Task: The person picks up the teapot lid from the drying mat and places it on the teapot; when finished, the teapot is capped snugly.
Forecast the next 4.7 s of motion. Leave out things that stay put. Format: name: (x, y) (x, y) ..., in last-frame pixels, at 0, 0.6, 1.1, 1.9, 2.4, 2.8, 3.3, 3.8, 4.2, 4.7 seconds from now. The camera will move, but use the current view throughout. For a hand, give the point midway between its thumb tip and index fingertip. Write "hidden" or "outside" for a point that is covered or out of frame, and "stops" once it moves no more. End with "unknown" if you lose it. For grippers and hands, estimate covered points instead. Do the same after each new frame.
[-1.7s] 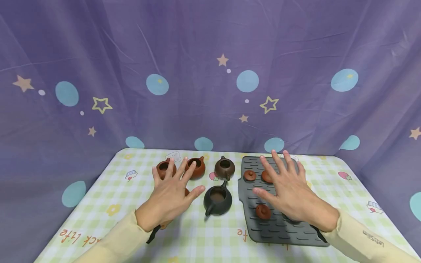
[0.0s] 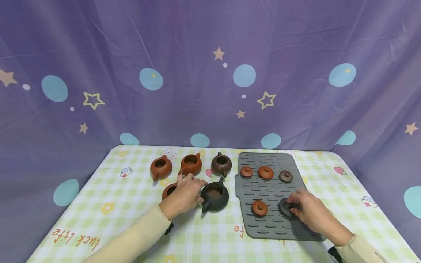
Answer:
black teapot lid: (287, 207) (282, 203) (260, 193) (219, 188) (214, 191) stops
left hand: (201, 193) (202, 193) (202, 193) (202, 194) (201, 195) (202, 195) (193, 187) (166, 187) (162, 189) (162, 191)
right hand: (284, 208) (279, 201) (256, 193) (215, 188) (209, 188) (209, 189) (225, 184) (252, 200) (255, 209) (254, 209)

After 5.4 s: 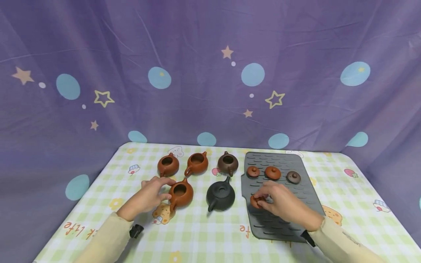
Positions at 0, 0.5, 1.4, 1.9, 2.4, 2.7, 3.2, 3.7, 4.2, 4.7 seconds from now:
wide orange-brown teapot lid: (257, 201) (230, 190) (181, 190) stops
dark brown teapot lid: (293, 177) (293, 177) (293, 177) (293, 177) (293, 177) (293, 177) (293, 177) (294, 177) (294, 177) (285, 165)
left hand: (170, 190) (170, 190) (169, 190) (170, 190) (170, 185) (183, 171) (209, 160) (214, 160) (219, 162) (219, 161)
right hand: (250, 202) (223, 192) (175, 189) (172, 190) (178, 185) (198, 175) (237, 166) (279, 166) (288, 174) (279, 165)

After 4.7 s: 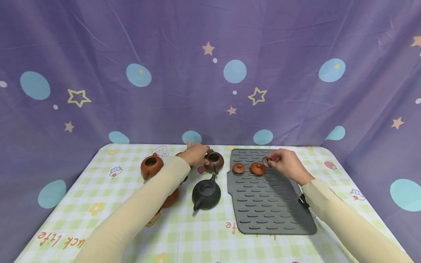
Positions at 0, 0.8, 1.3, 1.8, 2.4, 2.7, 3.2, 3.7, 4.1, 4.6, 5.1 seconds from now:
dark brown teapot lid: (268, 161) (215, 156) stops
domed orange-brown teapot lid: (257, 169) hidden hidden hidden hidden hidden (256, 169) (257, 169) (252, 165) (220, 160) (186, 157)
left hand: (204, 160) (205, 159) (204, 160) (198, 155) (174, 154) (167, 158) (167, 162) (170, 161) stops
right hand: (263, 161) (211, 154) (208, 154) (213, 153) (209, 157) (219, 154) (249, 163) (253, 167) (248, 162) (216, 157) (180, 153)

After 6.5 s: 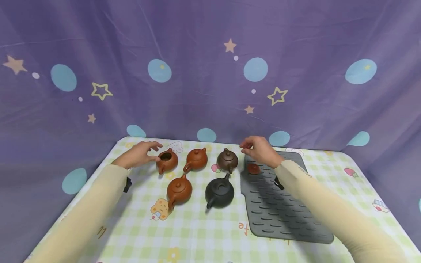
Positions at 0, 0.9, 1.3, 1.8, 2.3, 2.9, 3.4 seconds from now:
small red-brown teapot lid: (253, 169) (252, 169) (253, 167) (246, 157) (216, 152) (186, 152) (170, 156)
right hand: (235, 151) (247, 167) (248, 165) (242, 155) (211, 151) (181, 151) (165, 154)

